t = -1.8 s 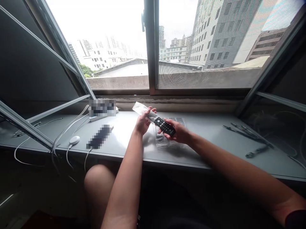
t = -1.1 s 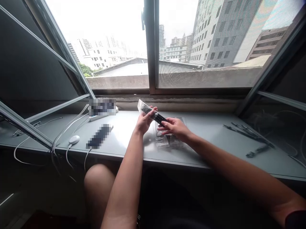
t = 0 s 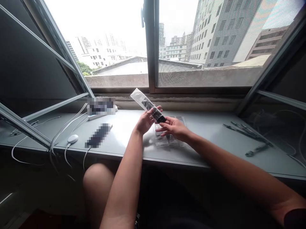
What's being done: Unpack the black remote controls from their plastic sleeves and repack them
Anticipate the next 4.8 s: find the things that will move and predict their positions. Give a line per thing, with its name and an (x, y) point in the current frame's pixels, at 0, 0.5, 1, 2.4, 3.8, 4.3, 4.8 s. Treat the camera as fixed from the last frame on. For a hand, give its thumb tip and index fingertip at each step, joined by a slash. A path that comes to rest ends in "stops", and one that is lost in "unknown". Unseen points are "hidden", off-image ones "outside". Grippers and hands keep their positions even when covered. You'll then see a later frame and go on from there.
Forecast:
black remote control: (154, 112) (152, 116) (158, 116) (151, 129) stops
clear plastic sleeve: (145, 104) (148, 111) (157, 113) (151, 131) (153, 133) stops
left hand: (152, 109)/(155, 106) (148, 108)/(149, 107) (161, 111)/(160, 110) (151, 119)/(146, 112) unknown
right hand: (158, 125)/(158, 121) (156, 129)/(159, 123) (161, 121)/(166, 121) (154, 142)/(151, 144) unknown

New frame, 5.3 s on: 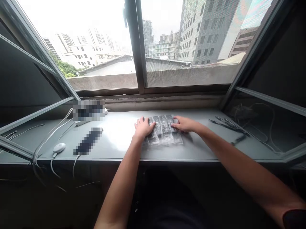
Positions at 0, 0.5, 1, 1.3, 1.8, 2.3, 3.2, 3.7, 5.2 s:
black remote control: (175, 125) (177, 121) (159, 124) (161, 125) (158, 119) (162, 122) (165, 124) (165, 124) (166, 126)
clear plastic sleeve: (176, 130) (177, 124) (161, 125) (164, 127) (162, 123) (166, 126) (163, 122) (160, 119) (153, 113)
left hand: (154, 122)/(148, 120) (156, 123)/(152, 122) (153, 106)/(148, 103) (151, 110)/(151, 113) (152, 109)/(150, 110) (152, 108)/(153, 116) (154, 109)/(155, 119) (155, 109)/(155, 120) (155, 110)/(159, 116)
right hand: (170, 126)/(171, 120) (175, 116)/(175, 109) (158, 120)/(157, 111) (161, 123)/(159, 113) (161, 118)/(161, 114) (159, 123)/(157, 125) (159, 122)/(159, 125) (159, 124)/(159, 127) (158, 123)/(156, 123)

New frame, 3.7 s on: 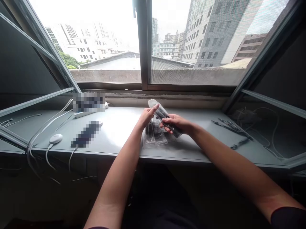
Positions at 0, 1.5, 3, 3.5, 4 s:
black remote control: (168, 121) (169, 124) (171, 125) (172, 125) (176, 116)
clear plastic sleeve: (163, 115) (156, 109) (146, 106) (149, 108) (147, 109)
left hand: (159, 105)/(158, 117) (159, 105)/(162, 112) (144, 100)/(149, 97) (141, 101)/(145, 100) (145, 107)/(143, 101)
right hand: (162, 120)/(162, 124) (161, 119)/(159, 120) (164, 126)/(157, 126) (166, 127)/(158, 127) (169, 115)/(163, 114)

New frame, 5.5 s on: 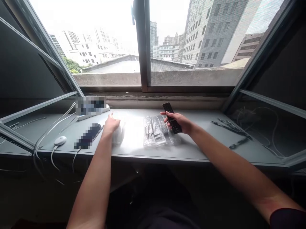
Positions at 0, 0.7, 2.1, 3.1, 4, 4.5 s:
black remote control: (172, 118) (173, 118) (172, 113) (177, 127) stops
clear plastic sleeve: (117, 132) (113, 137) stops
black remote control: (163, 125) (163, 125) (163, 125) (169, 124) (160, 115) (163, 115)
clear plastic sleeve: (164, 130) (164, 130) (164, 130) (172, 130) (162, 118) (163, 114)
left hand: (122, 121)/(115, 114) (171, 108)/(169, 104) (148, 107)/(151, 113) (149, 108)/(151, 113) (156, 106)/(154, 103) (154, 105)/(154, 103)
right hand: (166, 113)/(162, 114) (172, 107)/(163, 114) (165, 115)/(168, 112) (168, 118)/(173, 121) (164, 117)/(166, 119) (165, 116)/(163, 118)

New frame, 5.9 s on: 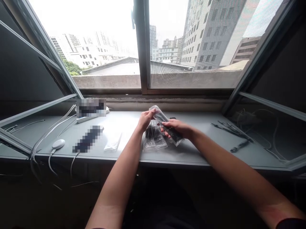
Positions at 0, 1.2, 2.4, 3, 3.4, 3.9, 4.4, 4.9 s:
black remote control: (167, 125) (169, 126) (170, 132) (170, 126) (173, 120) (171, 125) (171, 124) (172, 123)
clear plastic sleeve: (165, 123) (159, 116) (149, 118) (153, 106) (141, 110) (152, 118) (153, 119) (147, 118)
left hand: (156, 109)/(159, 114) (158, 110)/(158, 116) (142, 108)/(148, 108) (152, 112)/(151, 109) (148, 109)/(147, 104) (160, 117)/(160, 114) (154, 108)/(158, 110) (145, 112)/(144, 109)
right hand: (162, 124)/(161, 126) (162, 123)/(162, 128) (166, 134)/(156, 135) (163, 128)/(157, 126) (166, 120)/(163, 121) (164, 126)/(157, 125) (164, 124)/(157, 122) (164, 122)/(159, 120)

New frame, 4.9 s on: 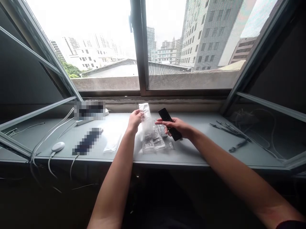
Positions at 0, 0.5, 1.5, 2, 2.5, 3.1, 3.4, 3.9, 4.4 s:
black remote control: (170, 124) (169, 125) (166, 118) (166, 114) (163, 118) (163, 114) (159, 116) (159, 117) (165, 116)
clear plastic sleeve: (146, 119) (117, 138) stops
left hand: (143, 113)/(143, 111) (123, 125)/(118, 124) (164, 109)/(164, 111) (142, 111)/(146, 113) (143, 112)/(147, 114) (144, 112)/(147, 113) stops
right hand: (163, 123)/(158, 121) (162, 125)/(157, 123) (169, 112)/(161, 117) (169, 112)/(162, 115) (163, 117)/(164, 116) (163, 118)/(162, 115) (161, 122)/(158, 117) (160, 125)/(156, 117) (163, 118)/(166, 123)

